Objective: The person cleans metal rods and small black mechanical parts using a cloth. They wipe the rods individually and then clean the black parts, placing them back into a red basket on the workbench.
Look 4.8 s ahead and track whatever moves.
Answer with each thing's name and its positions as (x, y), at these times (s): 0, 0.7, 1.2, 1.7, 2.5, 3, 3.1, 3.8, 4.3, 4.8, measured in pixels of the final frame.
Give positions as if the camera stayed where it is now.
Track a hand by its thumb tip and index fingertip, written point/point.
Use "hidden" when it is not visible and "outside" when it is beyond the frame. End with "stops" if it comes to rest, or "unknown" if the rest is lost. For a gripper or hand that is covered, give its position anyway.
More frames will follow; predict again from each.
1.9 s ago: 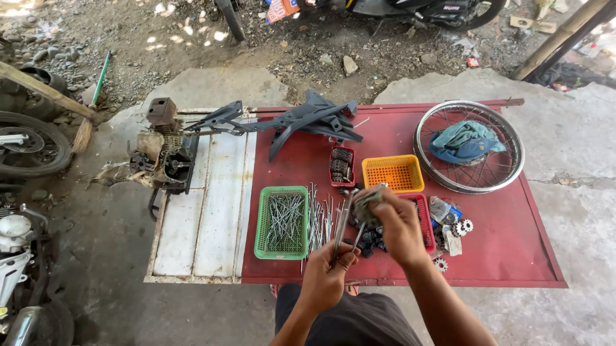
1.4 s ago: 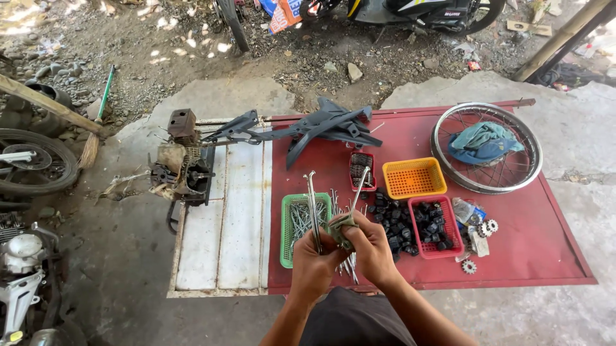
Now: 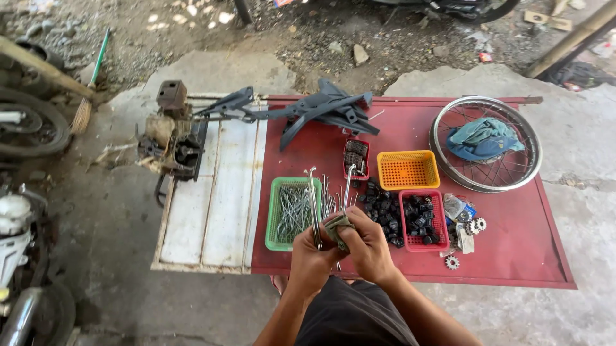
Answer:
olive green rag: (337, 229) (347, 225) (313, 232) (312, 215) (346, 211) (357, 215) (350, 218) (312, 186) (324, 194) (378, 167)
bunch of metal spokes: (315, 210) (297, 224) (269, 219) (271, 209) (311, 225) (334, 232) (334, 231) (299, 196) (308, 184) (334, 220)
metal spoke: (346, 198) (334, 223) (307, 219) (298, 200) (288, 177) stops
metal spoke: hidden hidden hidden hidden (350, 196) (366, 191) (362, 190) (333, 164) (345, 162) (365, 208)
left hand: (349, 247)/(346, 225) (327, 250)/(324, 252) (273, 235)/(285, 241) (270, 225)/(281, 231) (320, 245)/(326, 243) (350, 247)/(355, 237) (348, 246)/(355, 239) (308, 216)/(312, 220) (326, 215)/(325, 214) (356, 241)/(354, 242)
right hand: (342, 229)/(324, 225) (353, 228)/(335, 211) (302, 232)/(305, 232) (307, 209)/(304, 214) (345, 207)/(336, 203) (358, 212)/(345, 215) (352, 217)/(341, 219) (316, 183)/(302, 182) (331, 195)/(315, 192) (388, 163)/(369, 159)

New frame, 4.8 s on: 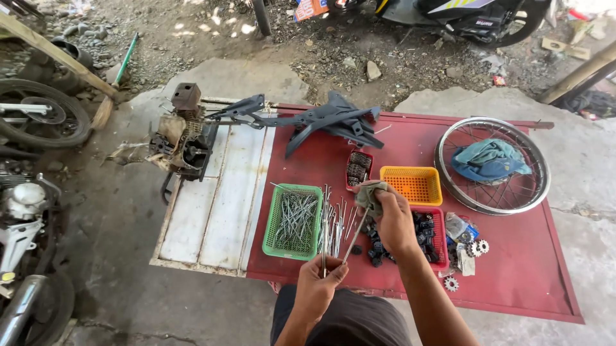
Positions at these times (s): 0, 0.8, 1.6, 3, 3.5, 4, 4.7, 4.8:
olive green rag: (370, 196) (309, 198) (360, 200) (291, 236) hidden hidden (298, 233) (306, 233)
bunch of metal spokes: (324, 245) (286, 236) (313, 234) (256, 236) (248, 217) (239, 225) (282, 228) (291, 228)
metal spoke: (356, 235) (307, 218) (340, 234) (304, 208) hidden hidden hidden hidden
left hand: (345, 268)/(344, 269) (291, 257)/(298, 260) (324, 266)/(324, 265) (260, 248)/(271, 255) (249, 231)/(257, 242) (239, 240)/(247, 249) (283, 240)/(291, 260) (290, 238)/(298, 258)
right hand: (380, 192)/(361, 188) (316, 202)/(296, 196) (370, 202)/(351, 189) (288, 240)/(285, 235) (297, 237)/(299, 240) (284, 219)/(285, 223) (294, 235)/(291, 227) (304, 236)/(300, 228)

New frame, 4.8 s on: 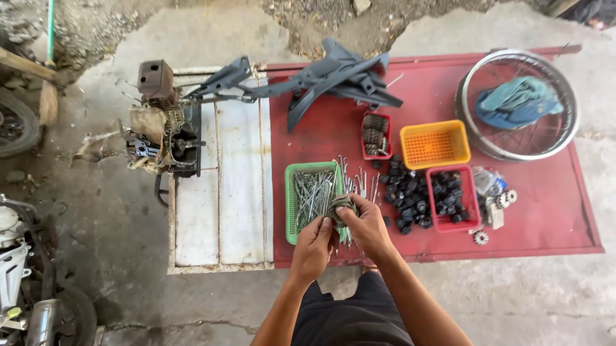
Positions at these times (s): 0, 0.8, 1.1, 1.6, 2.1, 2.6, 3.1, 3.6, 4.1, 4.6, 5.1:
olive green rag: (342, 207) (422, 203) (379, 222) (380, 198) (410, 222) (443, 237) (457, 190) (371, 217) (363, 225) (395, 212) (432, 238)
bunch of metal spokes: (325, 204) (383, 230) (347, 218) (322, 239) (361, 247) (406, 238) (404, 255) (339, 231) (319, 251) (350, 248) (398, 248)
metal spoke: (333, 190) (425, 183) (381, 178) (355, 235) (410, 210) (447, 196) (442, 238) (377, 189) (364, 217) (391, 213) (434, 200)
left hand: (325, 215)/(340, 237) (403, 245)/(406, 247) (373, 241)/(370, 243) (339, 269)/(340, 270) (383, 276)/(378, 277) (427, 259)/(435, 259) (440, 277)/(428, 287) (364, 260)/(358, 263) (340, 281)/(337, 280) (372, 271)/(370, 276) (438, 276)/(428, 272)
right hand: (340, 210)/(333, 201) (422, 205)/(407, 195) (381, 226)/(367, 224) (381, 195)/(369, 194) (412, 220)/(398, 221) (442, 236)/(435, 246) (465, 185)/(442, 188) (373, 219)/(359, 219) (367, 224)/(355, 220) (401, 208)/(382, 204) (434, 233)/(422, 232)

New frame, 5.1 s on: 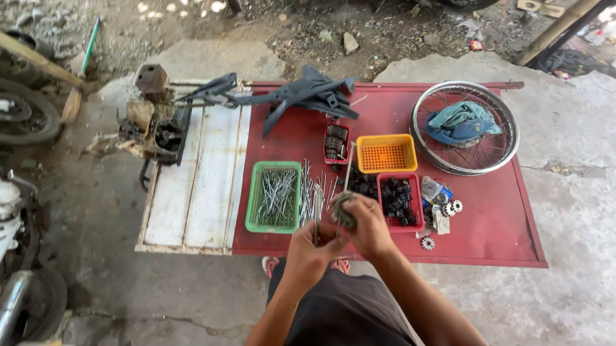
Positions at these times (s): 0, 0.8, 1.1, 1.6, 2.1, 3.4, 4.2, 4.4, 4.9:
olive green rag: (343, 210) (318, 195) (280, 213) (285, 193) (341, 187) (294, 164) (317, 174) (348, 163) (338, 211)
bunch of metal spokes: (316, 216) (286, 228) (259, 203) (255, 213) (307, 226) (276, 218) (291, 207) (314, 214) (303, 219)
metal spoke: (346, 179) (314, 202) (289, 175) (294, 181) (329, 214) (288, 200) (315, 183) (334, 202) (320, 185)
left hand: (345, 243)/(338, 240) (309, 256)/(300, 253) (286, 230)/(277, 232) (275, 247)/(270, 242) (323, 247)/(325, 247) (282, 243)/(288, 243) (308, 230)/(306, 232) (326, 236)/(328, 238) (329, 235)/(327, 237)
right hand: (345, 206)/(335, 204) (322, 194)/(309, 190) (278, 208)/(270, 208) (285, 190)/(273, 186) (345, 184)/(329, 180) (299, 162)/(284, 162) (319, 170)/(307, 173) (352, 155)/(339, 153) (338, 211)/(324, 197)

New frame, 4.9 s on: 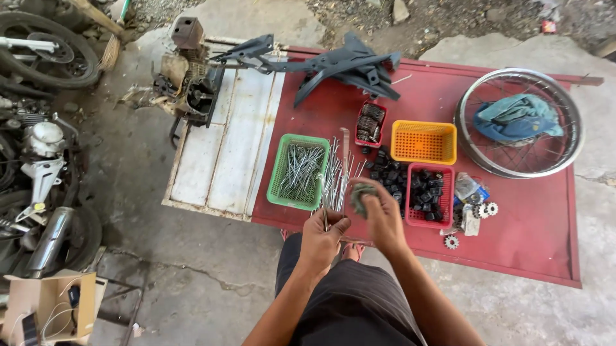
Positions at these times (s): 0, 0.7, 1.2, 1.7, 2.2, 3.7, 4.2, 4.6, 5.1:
olive green rag: (362, 198) (308, 190) (299, 177) (337, 192) (371, 178) (320, 184) (382, 195) (353, 219) (324, 190)
bunch of metal spokes: (323, 202) (271, 183) (285, 164) (320, 180) (341, 210) (286, 206) (344, 218) (340, 216) (293, 217)
metal spoke: hidden hidden (304, 165) (357, 166) (361, 206) (308, 207) (366, 222) (364, 193) (314, 214)
left hand: (349, 221)/(347, 223) (269, 195)/(280, 200) (283, 179)/(291, 196) (333, 203)/(333, 205) (349, 235)/(354, 241) (304, 236)/(298, 235) (362, 249)/(354, 249) (352, 237)/(352, 247) (310, 242)/(305, 247)
right hand: (362, 198)/(348, 182) (301, 188)/(305, 193) (297, 171)/(293, 173) (347, 184)/(330, 180) (380, 165)/(365, 167) (325, 180)/(314, 177) (392, 185)/(375, 185) (355, 216)/(341, 216) (330, 182)/(317, 178)

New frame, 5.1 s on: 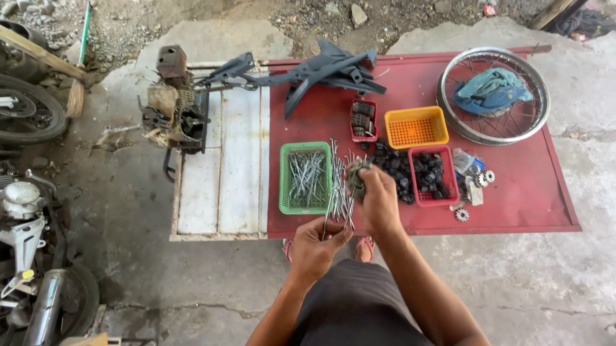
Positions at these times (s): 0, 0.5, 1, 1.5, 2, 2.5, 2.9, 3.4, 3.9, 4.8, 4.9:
olive green rag: (357, 179) (324, 187) (323, 191) (377, 178) (368, 186) (326, 186) (315, 190) (321, 186) (385, 185) (360, 174) (345, 176)
bunch of metal spokes: (328, 211) (292, 204) (308, 191) (362, 176) (341, 181) (289, 184) (270, 185) (325, 171) (406, 152) (379, 138) (361, 138)
metal spoke: (350, 204) (322, 191) (333, 169) (382, 152) (366, 163) (320, 175) hidden hidden hidden hidden hidden
left hand: (350, 232)/(347, 237) (316, 227)/(310, 227) (322, 210)/(326, 217) (380, 195)/(383, 200) (373, 202)/(367, 205) (293, 197)/(305, 197) (272, 202)/(283, 205) (318, 194)/(327, 201) (388, 196)/(385, 201) (359, 191)/(355, 193) (347, 196)/(347, 191)
right hand: (361, 170)/(348, 169) (327, 184)/(313, 182) (328, 186)/(317, 187) (379, 170)/(369, 180) (365, 185)/(359, 191) (319, 184)/(321, 190) (314, 188)/(317, 193) (324, 183)/(317, 184) (385, 179)/(379, 182) (361, 179)/(349, 169) (348, 178)/(336, 169)

